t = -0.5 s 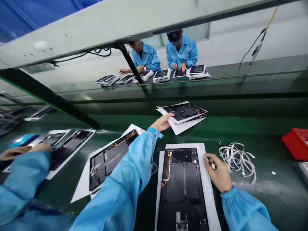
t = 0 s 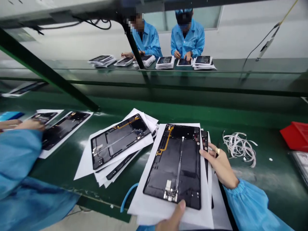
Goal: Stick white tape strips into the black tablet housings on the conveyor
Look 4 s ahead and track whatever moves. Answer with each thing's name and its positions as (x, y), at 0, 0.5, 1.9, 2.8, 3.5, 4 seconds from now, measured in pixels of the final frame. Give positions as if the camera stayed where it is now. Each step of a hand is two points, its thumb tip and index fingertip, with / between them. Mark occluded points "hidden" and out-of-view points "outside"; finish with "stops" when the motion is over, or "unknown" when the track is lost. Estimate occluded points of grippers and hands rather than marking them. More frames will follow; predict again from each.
black tweezers with cream grip: (217, 153) (241, 159) (215, 152) (217, 152) (191, 147) hidden
black tablet housing on white paper: (175, 165) hidden (184, 168) stops
black tablet housing on white paper: (204, 151) (203, 141) stops
white tape strip: (180, 164) hidden hidden hidden (186, 170) (187, 191)
right hand: (200, 151)/(200, 142) (234, 146)/(218, 148) (201, 150)/(200, 151) (204, 150)/(204, 151) (188, 151)/(188, 152) unknown

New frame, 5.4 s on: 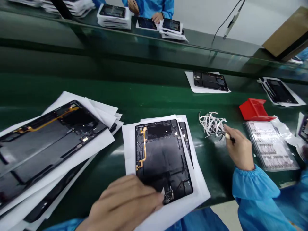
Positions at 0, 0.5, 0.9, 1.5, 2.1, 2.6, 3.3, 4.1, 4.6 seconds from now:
black tweezers with cream grip: (229, 137) (184, 145) (177, 139) (174, 139) (173, 140) (173, 140) (172, 141) (188, 140) (190, 160)
left hand: (154, 197)/(165, 193) (161, 142)/(159, 128) (171, 203)/(172, 189) (171, 199)/(172, 188) (172, 199)/(173, 183) (172, 199)/(173, 182) (172, 199)/(173, 182) (160, 153)/(161, 139) (134, 177)/(134, 185)
right hand: (230, 135)/(225, 126) (167, 148)/(164, 130) (163, 143)/(162, 139) (166, 141)/(164, 141) (166, 142)/(163, 141) (167, 141)/(163, 140) (170, 142)/(162, 141) (184, 141)/(179, 139) (187, 156)/(181, 149)

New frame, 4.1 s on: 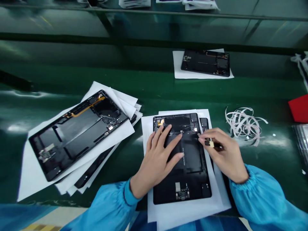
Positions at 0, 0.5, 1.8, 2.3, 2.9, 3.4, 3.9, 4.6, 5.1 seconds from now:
black tweezers with cream grip: (210, 143) (209, 163) hidden hidden (229, 150) (258, 147) (230, 157) (229, 152) (225, 153)
black tablet housing on white paper: (180, 158) (180, 159) (114, 57) stops
black tablet housing on white paper: (205, 63) (205, 63) (185, 65) (193, 59) (179, 150) (178, 173) stops
white tape strip: hidden hidden hidden hidden (181, 150) (185, 164) hidden hidden hidden
left hand: (176, 151)/(178, 136) (151, 171)/(150, 178) (168, 59)/(164, 58) (181, 49)/(180, 54) (112, 168)/(151, 153) (155, 177)/(155, 175) (199, 144)/(204, 135) (194, 145)/(194, 147) (193, 145)/(194, 148)
right hand: (204, 142)/(199, 140) (206, 158)/(199, 148) unknown

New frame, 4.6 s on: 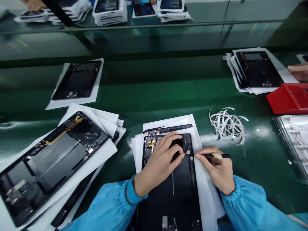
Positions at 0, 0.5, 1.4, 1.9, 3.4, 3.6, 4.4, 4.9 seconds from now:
black tweezers with cream grip: (214, 156) (211, 158) (211, 162) (217, 162) outside outside (243, 144) (192, 195)
white tape strip: hidden hidden hidden hidden (169, 220) (173, 221) (233, 133) hidden
left hand: (181, 153)/(182, 155) (180, 153)/(182, 156) (181, 154)/(182, 157) (181, 154)/(183, 157) outside outside unknown
right hand: (197, 153)/(197, 155) (192, 157)/(192, 157) (193, 159)/(192, 159) (199, 158)/(198, 159) outside outside/(175, 227) (243, 142)/(234, 132) (179, 190)/(173, 160)

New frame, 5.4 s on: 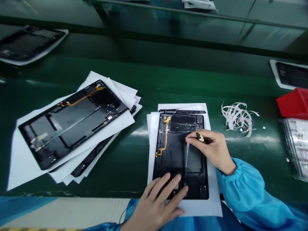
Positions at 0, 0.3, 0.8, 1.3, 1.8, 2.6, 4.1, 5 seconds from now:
black tweezers with cream grip: (200, 137) (198, 138) (191, 139) (190, 139) (190, 139) (188, 139) (207, 146) (215, 144)
black tablet housing on white paper: (181, 156) (181, 156) (181, 156) (181, 156) (181, 156) (181, 156) (180, 155) (157, 58)
left hand: (185, 209)/(187, 190) (183, 199)/(187, 185) (183, 199)/(188, 186) (185, 197)/(186, 182) (185, 196)/(186, 180) (190, 207)/(185, 179) (152, 155)/(151, 163) (143, 46)/(138, 35)
right hand: (186, 140)/(187, 138) (187, 138)/(186, 137) (191, 137)/(184, 137) (193, 138)/(183, 136) (194, 138)/(184, 137) (194, 139)/(184, 136) (206, 144)/(203, 134) (215, 141)/(210, 131)

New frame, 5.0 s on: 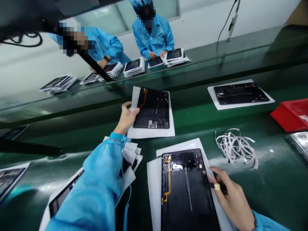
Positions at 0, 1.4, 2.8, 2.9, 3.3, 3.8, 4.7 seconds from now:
black tweezers with cream grip: (218, 187) (227, 182) (226, 173) (226, 174) (228, 178) (208, 165) outside
black tablet housing on white paper: (152, 108) (125, 113) stops
white tape strip: (188, 189) (188, 189) (188, 189) (188, 189) (188, 189) (188, 189) outside
left hand: (138, 109)/(134, 104) (194, 167)/(196, 169) (193, 168)/(196, 171) (194, 168)/(196, 171) (194, 167)/(195, 166) (172, 176)/(173, 169) outside
right hand: (216, 182)/(208, 171) (212, 174)/(207, 175) (209, 169)/(209, 171) (210, 170)/(209, 172) (211, 173)/(209, 173) (204, 164)/(197, 160) outside

